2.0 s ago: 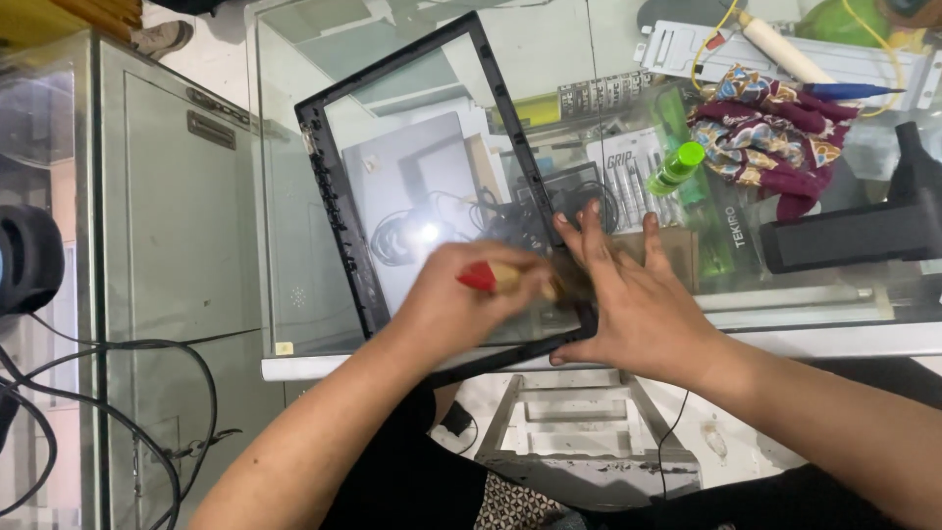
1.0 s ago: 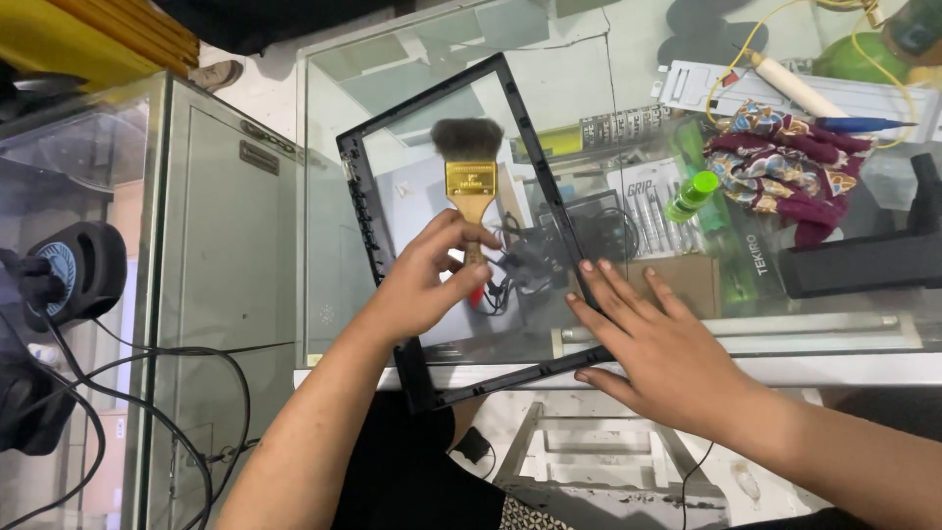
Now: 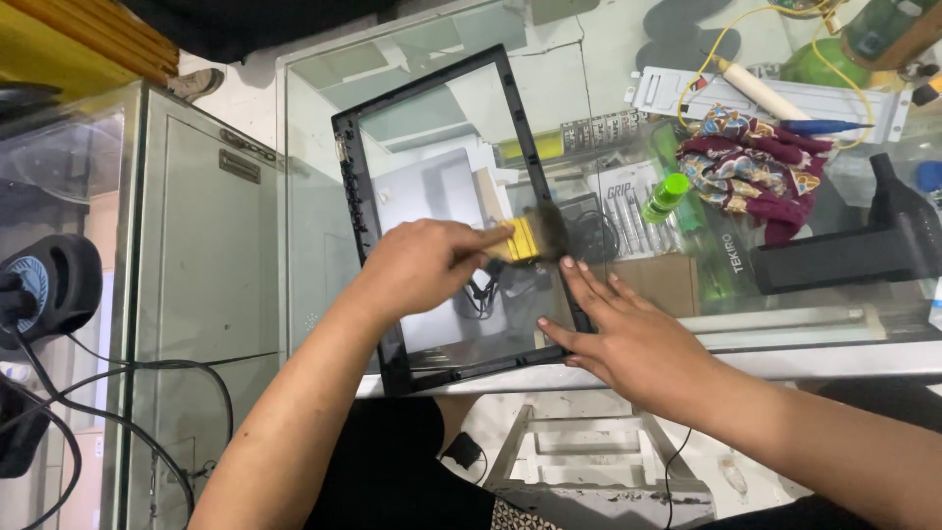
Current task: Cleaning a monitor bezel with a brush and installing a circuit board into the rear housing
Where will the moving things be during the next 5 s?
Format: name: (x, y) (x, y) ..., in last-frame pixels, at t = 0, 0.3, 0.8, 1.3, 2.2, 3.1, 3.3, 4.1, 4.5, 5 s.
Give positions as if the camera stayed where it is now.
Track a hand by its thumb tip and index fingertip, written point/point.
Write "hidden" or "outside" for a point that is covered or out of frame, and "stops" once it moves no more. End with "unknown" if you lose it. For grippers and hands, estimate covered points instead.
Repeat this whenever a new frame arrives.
black LG monitor bezel: (462, 221) (460, 218) (466, 201) (468, 202) (467, 203) (468, 208) (468, 214) (433, 203) (149, 84) (450, 260)
wooden paintbrush with red tip: (500, 243) (482, 129) (503, 139) (501, 150) (472, 346) (478, 345) (400, 353) (456, 385) outside (236, 262)
left hand: (479, 254)/(512, 228) (460, 148)/(488, 120) (480, 152)/(513, 135) (482, 146)/(510, 148) (421, 337)/(508, 310) (437, 337)/(435, 357) (361, 340)/(352, 362) (425, 354)/(439, 333) outside (274, 281)/(291, 270)
right hand: (571, 361)/(540, 322) (570, 363)/(539, 320) (570, 354)/(537, 325) (574, 359)/(542, 324) (570, 369)/(573, 251) (573, 366)/(554, 310) (576, 367)/(555, 310) (546, 349)/(527, 319) (598, 313)/(582, 241) (628, 332)/(629, 296)

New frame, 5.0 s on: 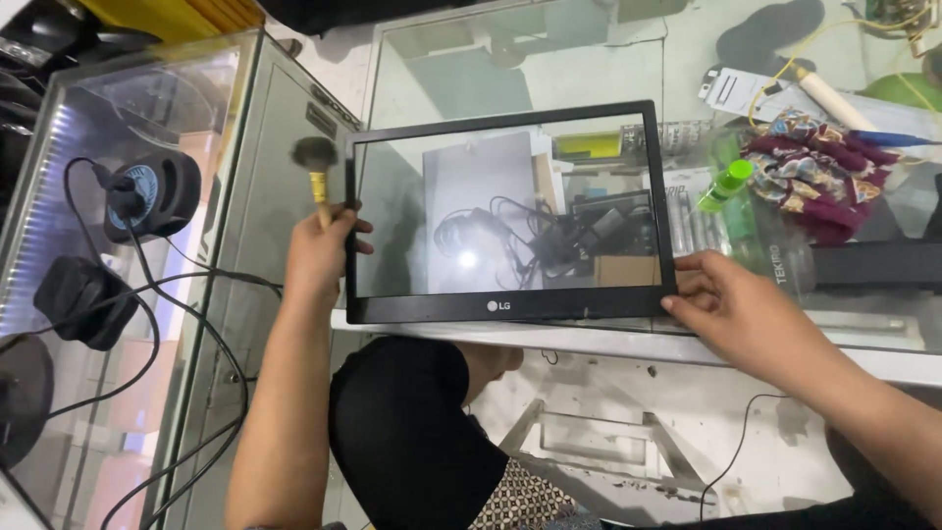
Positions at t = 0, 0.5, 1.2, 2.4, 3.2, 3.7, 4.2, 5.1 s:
black LG monitor bezel: (509, 218) (537, 206) (532, 204) (539, 204) (549, 208) (545, 207) (533, 207) (536, 211)
wooden paintbrush with red tip: (319, 191) (397, 180) (392, 155) (400, 166) (399, 179) (397, 180) (391, 184) (390, 186)
small green flip-cap bottle: (724, 187) (724, 187) (769, 206) (573, 273) (450, 277) (605, 287) (668, 290) (585, 194)
left hand: (348, 214)/(362, 209) (402, 202)/(388, 205) (405, 169)/(379, 212) (405, 193)/(401, 204) (404, 211)/(393, 190) (401, 213)/(400, 200) (395, 214)/(395, 213) (394, 217)/(395, 207)
right hand: (667, 306)/(672, 276) (670, 318)/(691, 276) (785, 162)/(746, 164) (557, 288)/(554, 267) (451, 287)/(446, 277) (607, 305)/(600, 287) (676, 309)/(664, 289) (589, 201)/(579, 178)

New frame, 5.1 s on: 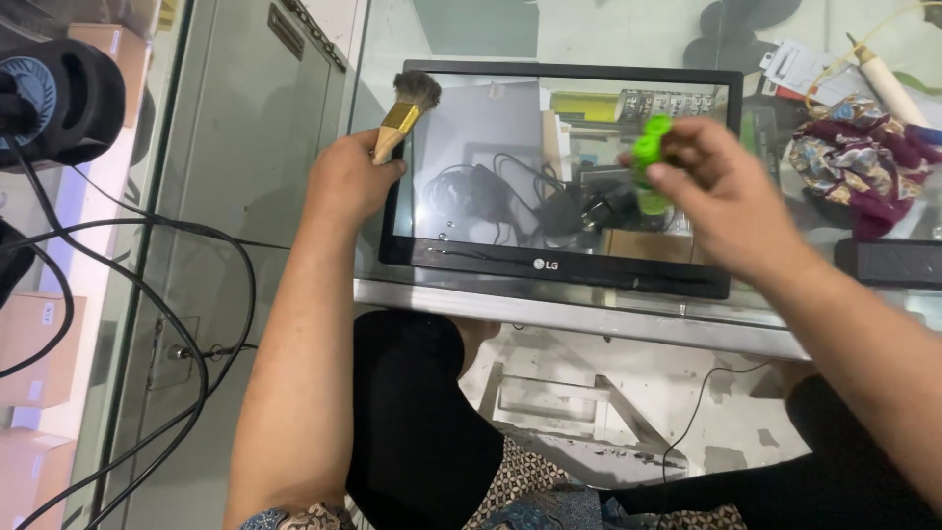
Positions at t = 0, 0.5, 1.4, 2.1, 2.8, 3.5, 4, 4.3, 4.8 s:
black LG monitor bezel: (564, 177) (566, 175) (560, 169) (591, 131) (595, 125) (584, 164) (589, 176) (588, 179) (580, 183)
wooden paintbrush with red tip: (395, 128) (398, 128) (398, 127) (409, 70) (414, 272) (574, 212) (643, 325) (360, 183) (639, 196)
small green flip-cap bottle: (651, 165) (815, 190) stops
left hand: (397, 167)/(397, 155) (400, 162)/(393, 153) (405, 167)/(385, 157) (419, 106)/(404, 108) (381, 290)/(423, 277) (537, 284)/(620, 228) (650, 344)/(649, 287) (365, 178)/(352, 153) (661, 192)/(661, 155)
right hand: (656, 174)/(646, 146) (829, 196)/(845, 164) (808, 191)/(864, 109) (710, 291)/(714, 212) (701, 265)/(700, 222) (687, 325)/(680, 281) (668, 345)/(677, 292) (669, 344)/(679, 299) (670, 342)/(671, 299)

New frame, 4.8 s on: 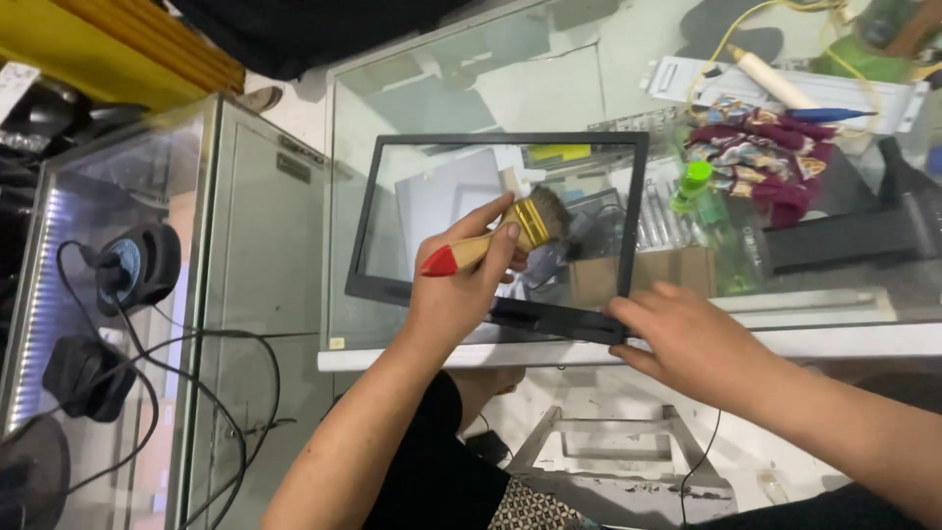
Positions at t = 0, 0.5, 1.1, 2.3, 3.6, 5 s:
black LG monitor bezel: (497, 230) (497, 223) (488, 229) (459, 237) (473, 212) (478, 208)
wooden paintbrush with red tip: (500, 237) (604, 268) (607, 125) (319, 303) (539, 288) (369, 272)
left hand: (511, 231)/(515, 199) (583, 276)/(641, 241) (622, 124)/(622, 110) (308, 294)/(307, 269) (550, 293)/(567, 274) (368, 276)/(380, 253)
right hand: (617, 355)/(609, 314) (629, 360)/(600, 324) (637, 367)/(590, 325) (583, 315)/(590, 289) (589, 321)/(587, 236) (588, 324)/(582, 250)

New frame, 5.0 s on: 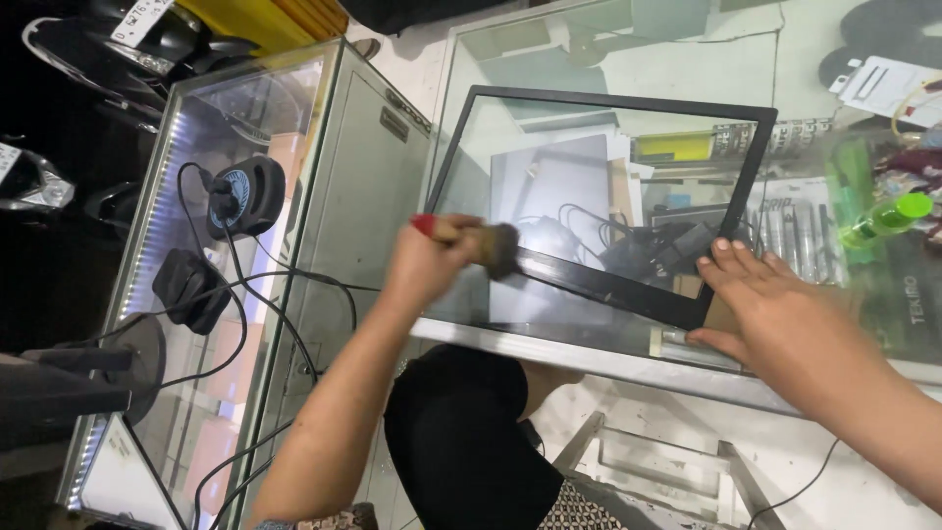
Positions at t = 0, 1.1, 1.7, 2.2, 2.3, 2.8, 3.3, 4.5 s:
wooden paintbrush with red tip: (468, 241) (482, 251) (672, 299) (477, 231) (579, 283) (424, 214) (589, 273) (445, 226)
left hand: (467, 246)/(482, 225) (474, 256)/(491, 231) (687, 304)/(699, 300) (484, 245)/(475, 232) (582, 311)/(590, 261) (423, 211)/(431, 206) (602, 278)/(615, 253) (454, 231)/(454, 206)
right hand: (695, 344)/(706, 262) (688, 340)/(705, 262) (706, 341)/(731, 214) (683, 337)/(723, 225) (682, 338)/(725, 224) (682, 337)/(690, 275) (684, 338)/(689, 273) (694, 328)/(702, 285)

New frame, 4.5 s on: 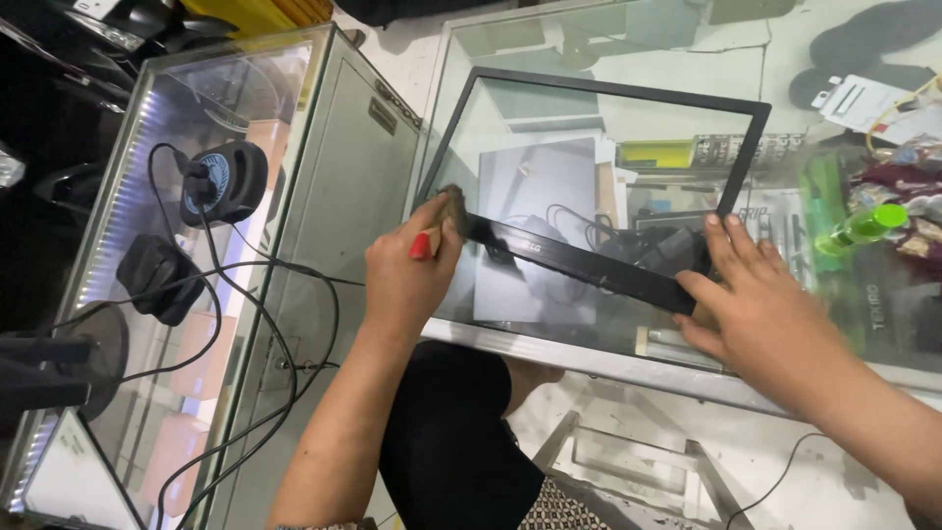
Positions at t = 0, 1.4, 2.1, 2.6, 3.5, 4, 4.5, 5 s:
black LG monitor bezel: (586, 180) (586, 184) (594, 195) (589, 201) (615, 219) (612, 221) (585, 196) (577, 177)
wooden paintbrush with red tip: (437, 221) (424, 262) (326, 212) (372, 243) (524, 281) (419, 208) (370, 222) (364, 207)
left hand: (446, 227)/(447, 201) (434, 262)/(414, 223) (334, 221)/(321, 189) (383, 248)/(369, 210) (529, 283)/(533, 268) (421, 192)/(405, 232) (363, 213)/(373, 205) (371, 210)/(371, 194)
right hand: (678, 328)/(687, 287) (751, 311)/(682, 253) (742, 306)/(700, 264) (757, 327)/(696, 269) (672, 385)/(685, 328) (665, 380)/(686, 329) (756, 303)/(725, 285) (619, 265)/(611, 221)

